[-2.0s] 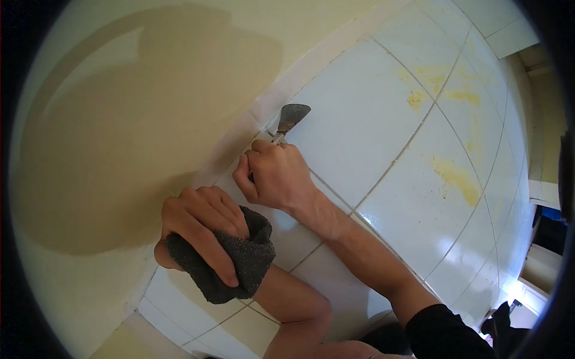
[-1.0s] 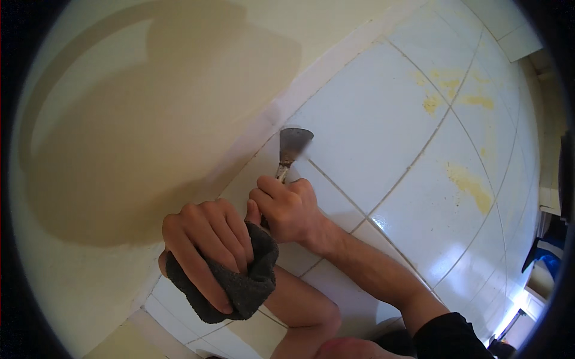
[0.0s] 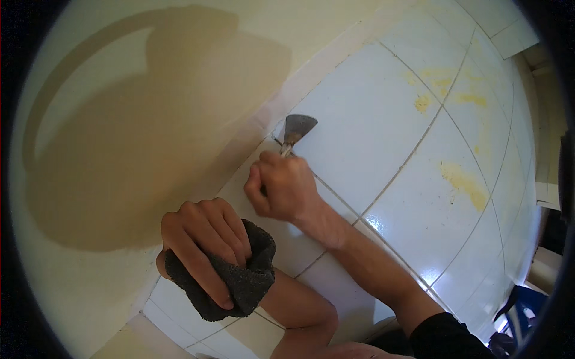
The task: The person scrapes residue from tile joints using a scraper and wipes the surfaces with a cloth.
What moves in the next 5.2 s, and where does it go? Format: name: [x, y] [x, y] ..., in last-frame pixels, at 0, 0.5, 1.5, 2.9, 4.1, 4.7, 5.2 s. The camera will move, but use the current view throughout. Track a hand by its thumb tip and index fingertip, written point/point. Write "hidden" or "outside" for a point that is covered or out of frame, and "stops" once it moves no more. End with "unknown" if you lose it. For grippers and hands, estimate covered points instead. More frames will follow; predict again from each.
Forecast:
metal scraper: [289, 144] [282, 148] [292, 139] [395, 114] [414, 108] [407, 104] [394, 114]
dark gray cloth: [231, 274] [235, 269] [233, 267] [235, 267] [236, 262] [283, 219] [326, 147]
left hand: [172, 262]/[230, 296] [187, 261]/[234, 288] [187, 256]/[233, 288] [201, 275]/[221, 291] [193, 260]/[222, 286] [248, 244]/[298, 228] [320, 133]/[336, 114]
right hand: [254, 169]/[265, 183] [246, 178]/[259, 190] [253, 165]/[265, 178] [396, 135]/[382, 155] [408, 139]/[387, 149] [407, 123]/[401, 146] [438, 120]/[428, 130]

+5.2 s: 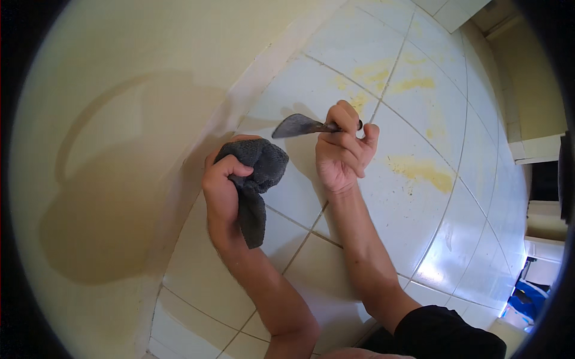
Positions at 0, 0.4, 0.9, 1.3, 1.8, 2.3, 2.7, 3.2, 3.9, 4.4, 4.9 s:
metal scraper: [319, 127] [297, 136] [325, 130] [335, 112] [297, 113] [303, 107] [299, 103] [299, 101] [300, 103] [300, 103] [305, 100]
left hand: [245, 166]/[260, 143] [230, 166]/[258, 132] [246, 158]/[264, 143] [224, 165]/[251, 144] [237, 172]/[258, 147] [242, 168]/[258, 145] [250, 164]/[264, 142] unknown
right hand: [367, 120]/[358, 134] [332, 101]/[322, 96] [369, 119]/[362, 144] [378, 127]/[365, 138] [280, 136]/[289, 144] [290, 124]/[299, 135] [293, 126]/[301, 133] [293, 123]/[300, 130] [291, 125]/[299, 131] [293, 119]/[299, 135] [294, 121]/[297, 130]

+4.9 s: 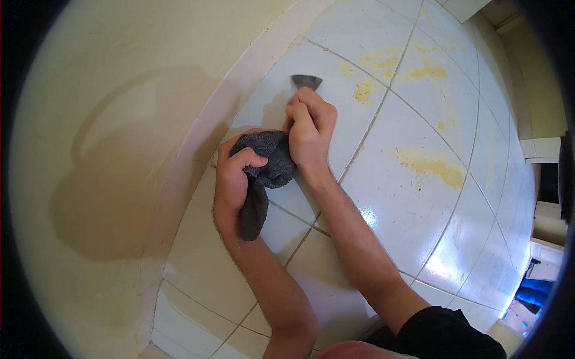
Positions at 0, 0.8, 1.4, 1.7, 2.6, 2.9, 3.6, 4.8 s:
metal scraper: [305, 87] [311, 87] [310, 96] [312, 91] [306, 81] [299, 79] [278, 116] [313, 109]
dark gray cloth: [263, 171] [262, 171] [260, 174] [260, 173] [262, 174] [261, 174] [250, 184] [262, 179]
left hand: [257, 157]/[274, 137] [259, 157]/[274, 136] [257, 160]/[273, 139] [257, 159]/[272, 138] [255, 162]/[273, 139] [254, 162]/[273, 139] [236, 172]/[254, 149] [255, 167]/[274, 144]
right hand: [293, 109]/[297, 118] [296, 106]/[300, 115] [299, 110]/[300, 123] [295, 110]/[301, 121] [290, 107]/[299, 117] [284, 107]/[293, 117] [269, 149]/[283, 152] [306, 113]/[308, 142]

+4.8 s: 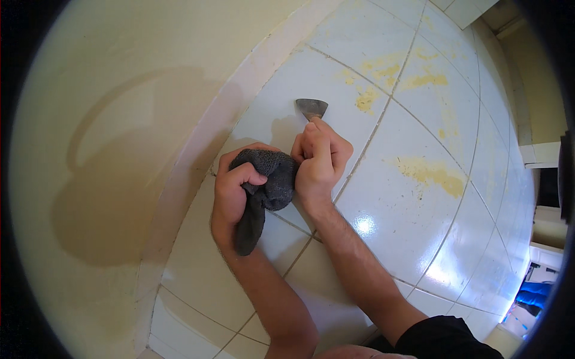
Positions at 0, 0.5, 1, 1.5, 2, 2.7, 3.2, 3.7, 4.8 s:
metal scraper: [314, 118] [306, 114] [299, 114] [294, 103] [325, 128] [301, 108] [295, 122] [297, 118] [287, 120]
right hand: [307, 123]/[309, 152] [290, 124]/[299, 142] [279, 128]/[287, 143] [274, 121]/[281, 133] [298, 142]/[305, 157] [286, 125]/[293, 140] [282, 136]/[291, 152] [284, 127]/[293, 147] [270, 130]/[286, 150]

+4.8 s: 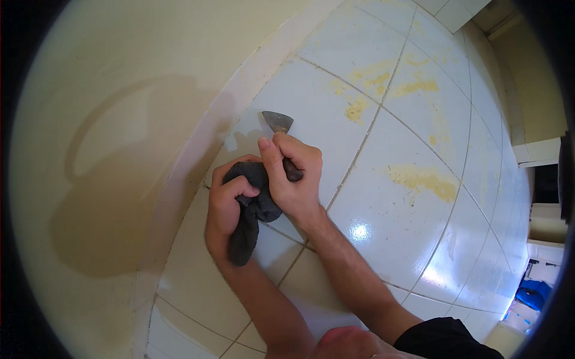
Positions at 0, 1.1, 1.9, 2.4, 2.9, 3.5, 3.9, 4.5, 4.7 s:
metal scraper: [279, 133] [311, 95] [307, 112] [308, 106] [312, 103] [307, 101] [305, 92] stops
right hand: [262, 143]/[278, 162] [288, 104]/[298, 127] [282, 113]/[295, 137] [294, 107]/[303, 137] [309, 101]/[304, 132] [301, 100]/[300, 128] [296, 97]/[303, 125] [302, 94]/[306, 123] [298, 93]/[302, 121]

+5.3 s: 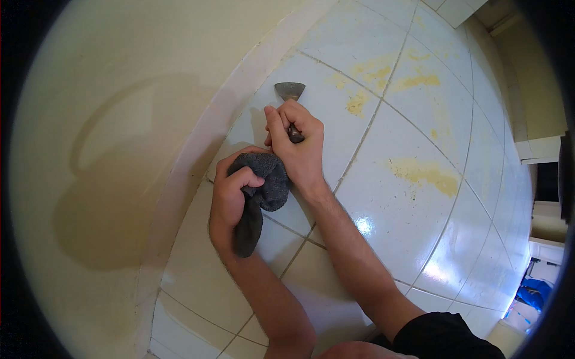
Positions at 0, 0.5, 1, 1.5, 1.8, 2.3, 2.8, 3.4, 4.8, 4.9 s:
metal scraper: [290, 101] [290, 101] [290, 101] [290, 100] [283, 104] [281, 97] [280, 80] [273, 85] [279, 79] [279, 80]
dark gray cloth: [259, 192] [258, 192] [258, 193] [258, 192] [258, 193] [264, 188] [260, 179] [259, 183] stops
left hand: [257, 178]/[272, 158] [257, 179]/[272, 160] [257, 179]/[272, 160] [255, 177]/[271, 158] [255, 177]/[269, 158] [262, 170]/[275, 157] [255, 161]/[263, 147] [258, 164]/[268, 152] stops
right hand: [267, 114]/[282, 131] [269, 116]/[285, 133] [270, 115]/[285, 133] [267, 114]/[282, 131] [263, 113]/[283, 132] [264, 110]/[284, 128] [268, 83]/[284, 105] [252, 99]/[262, 107] stops

